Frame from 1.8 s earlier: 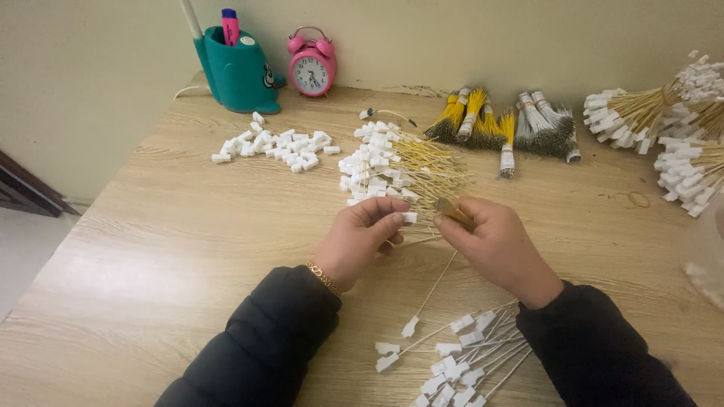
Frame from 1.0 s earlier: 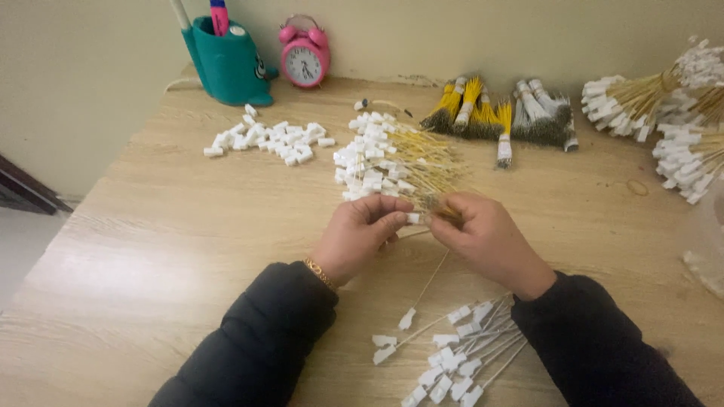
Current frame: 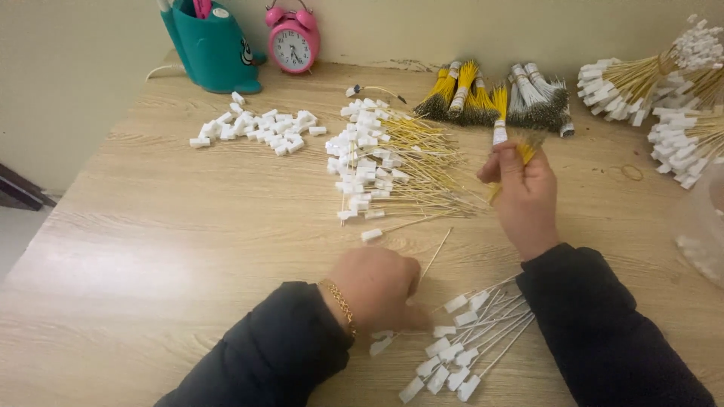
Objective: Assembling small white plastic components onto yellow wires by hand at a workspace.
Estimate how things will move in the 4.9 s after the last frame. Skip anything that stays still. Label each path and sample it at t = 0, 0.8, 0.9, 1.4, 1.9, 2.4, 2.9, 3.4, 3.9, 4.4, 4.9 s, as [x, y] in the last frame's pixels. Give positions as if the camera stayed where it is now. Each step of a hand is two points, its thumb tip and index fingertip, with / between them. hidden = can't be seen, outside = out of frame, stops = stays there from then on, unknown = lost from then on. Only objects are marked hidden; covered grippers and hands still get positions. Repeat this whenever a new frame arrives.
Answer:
bunch of yellow wires: [524, 153] [443, 188] [443, 190] [432, 198] [431, 196] [441, 188] [439, 196] [439, 195] [446, 193] [442, 198] [445, 203]
white connector with wire: [403, 283] [401, 240] [401, 211] [403, 210] [404, 214] [405, 217] [404, 217] [402, 213] [397, 197] stops
left hand: [431, 326]/[405, 296] [414, 226]/[412, 220] [402, 207]/[399, 195] [401, 196]/[399, 201] [395, 197]/[398, 203] [394, 199]/[398, 204] [401, 200]/[402, 205] [399, 199]/[401, 202] [386, 199]/[398, 187] [382, 188]/[394, 186] [384, 186]/[396, 190]
right hand: [511, 146]/[497, 153] [431, 190]/[431, 206] [424, 196]/[429, 211] [414, 203]/[422, 224] [417, 198]/[420, 221] [429, 187]/[426, 201] [420, 202]/[418, 198] [420, 199]/[417, 197] [423, 201]/[429, 200] [427, 198]/[423, 191] [423, 206]/[427, 195]

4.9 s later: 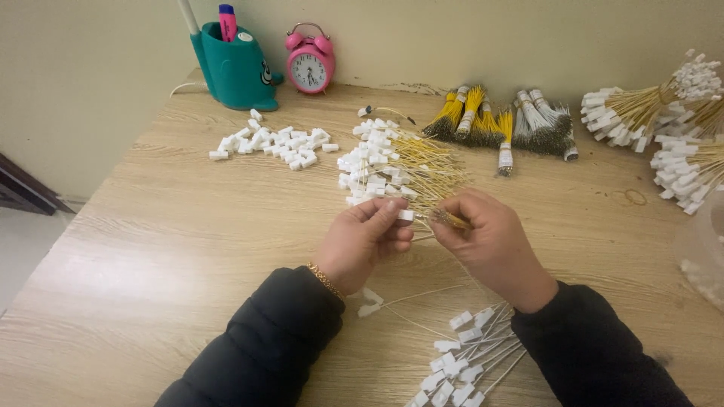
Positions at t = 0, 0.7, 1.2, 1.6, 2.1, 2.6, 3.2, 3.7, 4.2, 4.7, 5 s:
bunch of yellow wires: [452, 220] [446, 218] [448, 217] [467, 206] [589, 182] [570, 170] [521, 183] [483, 195] [459, 201] [458, 207] [457, 207]
white connector with wire: [406, 215] [413, 218] [412, 219] [394, 199] [378, 185] hidden hidden hidden hidden hidden hidden
white connector with wire: [370, 309] [370, 309] [370, 309] [370, 309] [370, 309] [370, 309] [387, 263] [402, 224] [402, 199] [386, 211] [386, 211]
left hand: [394, 203]/[405, 207] [404, 204]/[406, 213] [404, 205]/[406, 214] [386, 188]/[388, 195] [380, 192]/[376, 176] [416, 275]/[418, 259] [376, 311]/[379, 298] [394, 227]/[400, 225] [414, 205]/[418, 201] [417, 209]/[414, 208] [414, 205]/[412, 213]
right hand: [431, 223]/[435, 213] [427, 221]/[424, 217] [431, 216]/[428, 219] [440, 211]/[441, 216] [574, 159]/[565, 160] [564, 154]/[537, 166] [507, 160]/[494, 183] [463, 191]/[457, 211] [442, 206]/[441, 222] [444, 201]/[441, 223] [432, 216]/[436, 218]

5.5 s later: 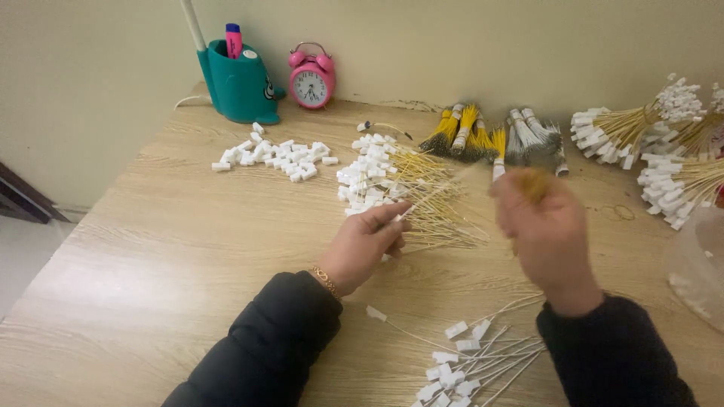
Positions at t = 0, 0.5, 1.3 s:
bunch of yellow wires: [533, 187] [450, 207] [454, 216]
left hand: [400, 224]/[408, 208] [410, 236]/[410, 214] [398, 225]/[406, 214]
right hand: [506, 179]/[493, 195] [438, 219]/[452, 234] [437, 224]/[464, 239]

